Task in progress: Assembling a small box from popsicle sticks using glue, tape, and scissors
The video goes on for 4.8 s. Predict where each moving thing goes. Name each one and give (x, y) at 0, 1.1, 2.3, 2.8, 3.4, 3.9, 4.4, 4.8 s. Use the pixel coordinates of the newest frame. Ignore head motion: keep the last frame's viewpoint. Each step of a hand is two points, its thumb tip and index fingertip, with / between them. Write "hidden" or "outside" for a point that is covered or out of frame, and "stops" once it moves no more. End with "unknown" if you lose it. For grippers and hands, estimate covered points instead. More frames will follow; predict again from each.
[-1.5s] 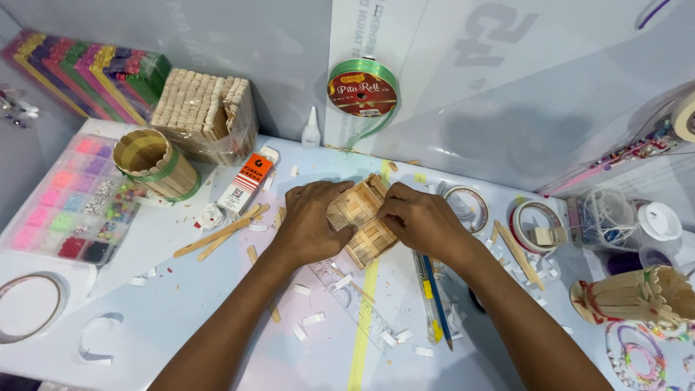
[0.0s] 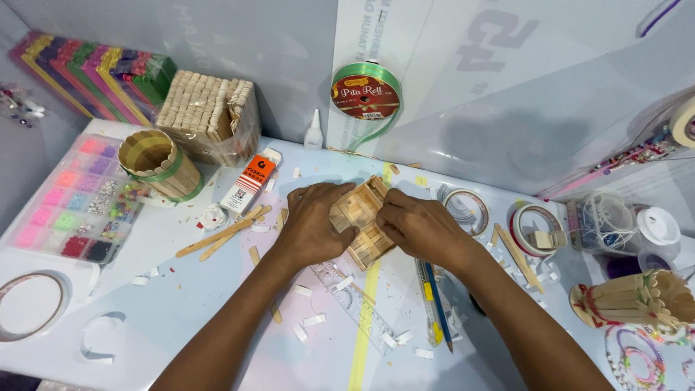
white tape roll: (465, 213) (465, 213) (473, 208) (453, 261) (463, 281) (454, 284) (444, 307) (445, 305)
short cut popsicle stick piece: hidden (395, 215) (355, 208) (366, 240) (360, 227) (355, 215) (305, 176) (297, 170)
left hand: (351, 231)/(352, 186) (362, 210)/(371, 198) (341, 211)/(354, 197) (358, 235)/(375, 232) (363, 251)/(380, 254) (345, 214)/(358, 195) (292, 178)/(297, 159) (284, 172)/(289, 154)
right hand: (388, 225)/(385, 223) (405, 216)/(400, 210) (459, 228)/(463, 227) (473, 262)/(464, 264) (483, 253)/(469, 256) (469, 259)/(458, 257) (431, 269)/(429, 264) (393, 261)/(384, 248)

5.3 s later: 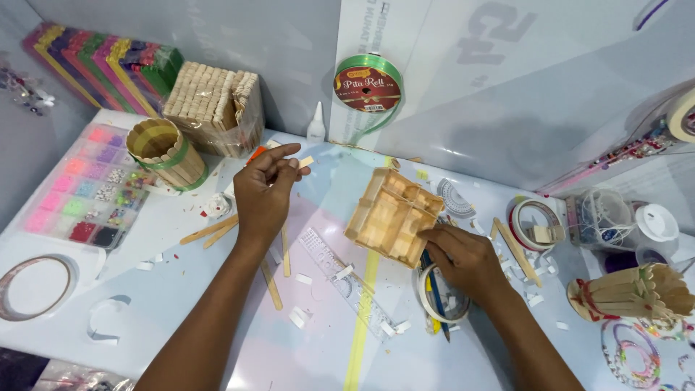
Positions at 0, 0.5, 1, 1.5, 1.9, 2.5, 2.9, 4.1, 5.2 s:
popsicle stick box with dividers: (394, 217) (433, 185) (367, 200) stops
short cut popsicle stick piece: (305, 162) (302, 160) (299, 159) (306, 163) (308, 165) (320, 173) (382, 229) hidden hidden
left hand: (292, 164)/(299, 147) (290, 163)/(296, 145) (287, 161)/(293, 144) (296, 165)/(301, 148) (296, 165)/(302, 149) (309, 173)/(314, 150) (384, 230)/(389, 196) (368, 219)/(381, 207) (370, 226)/(383, 214)
right hand: (425, 239)/(417, 235) (454, 221)/(448, 216) (404, 213)/(396, 210) (409, 203)/(401, 200) (405, 210)/(391, 208) (402, 201)/(392, 199) (387, 237)/(382, 224) (450, 272)/(448, 267) (438, 262)/(437, 256)

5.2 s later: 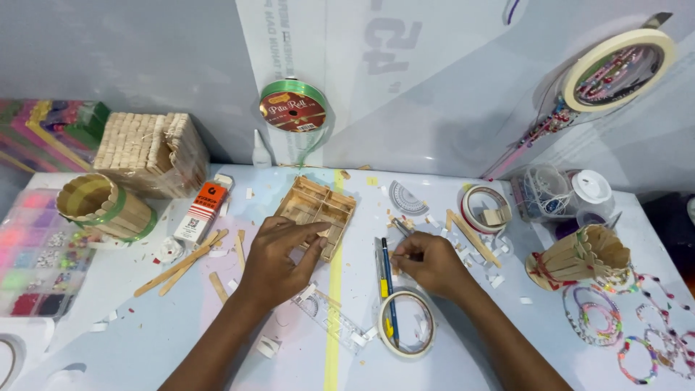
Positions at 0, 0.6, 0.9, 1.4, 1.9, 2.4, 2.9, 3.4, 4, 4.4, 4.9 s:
short cut popsicle stick piece: hidden (333, 231) (320, 222) (323, 235) (322, 243) (324, 246) (323, 252) (322, 258) (325, 252) (323, 250) (329, 246)
small popsicle stick offcut: (393, 256) (344, 225) (347, 218) (331, 230) (327, 242) (329, 245) (327, 252) hidden hidden hidden (334, 244)
left hand: (319, 239)/(329, 225) (333, 239)/(338, 230) (314, 232)/(316, 228) (317, 241)/(322, 238) (315, 248)/(320, 247) (319, 247)/(328, 247) (322, 253)/(330, 249) (322, 257)/(328, 258) (324, 253)/(331, 255) (322, 250)/(328, 254) (319, 248)/(323, 249)
right hand: (398, 261)/(397, 256) (351, 224)/(349, 223) (355, 223)/(349, 211) (340, 234)/(334, 225) (327, 243)/(322, 233) (328, 247)/(324, 240) (324, 253)/(320, 246) (322, 259)/(318, 253) (323, 253)/(319, 251) (323, 251)/(321, 247) (334, 246)/(327, 236)

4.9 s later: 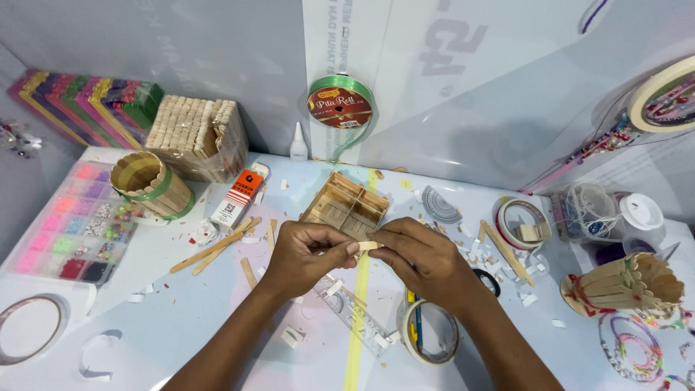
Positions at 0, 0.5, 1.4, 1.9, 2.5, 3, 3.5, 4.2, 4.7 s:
black-handled scissors: (466, 269) (466, 269) (466, 269) (466, 269) (466, 269) (466, 269) (459, 266) (437, 262) (386, 279)
short cut popsicle stick piece: (366, 247) (366, 248) (367, 248) (367, 248) (368, 250) (343, 226) (320, 203) (348, 226) (369, 243)
left hand: (354, 248)/(358, 249) (357, 249)/(360, 249) (361, 246)/(365, 248) (354, 242)/(365, 253) (359, 248)/(368, 251) (346, 237)/(352, 236) (314, 208)/(319, 204) (345, 231)/(348, 226) (364, 247)/(366, 243)
right hand: (372, 248)/(367, 237) (370, 249)/(362, 242) (371, 249)/(363, 243) (375, 249)/(369, 241) (376, 250)/(369, 243) (409, 240)/(402, 222) (467, 281)/(465, 268) (438, 291)/(433, 263) (386, 305)/(378, 283)

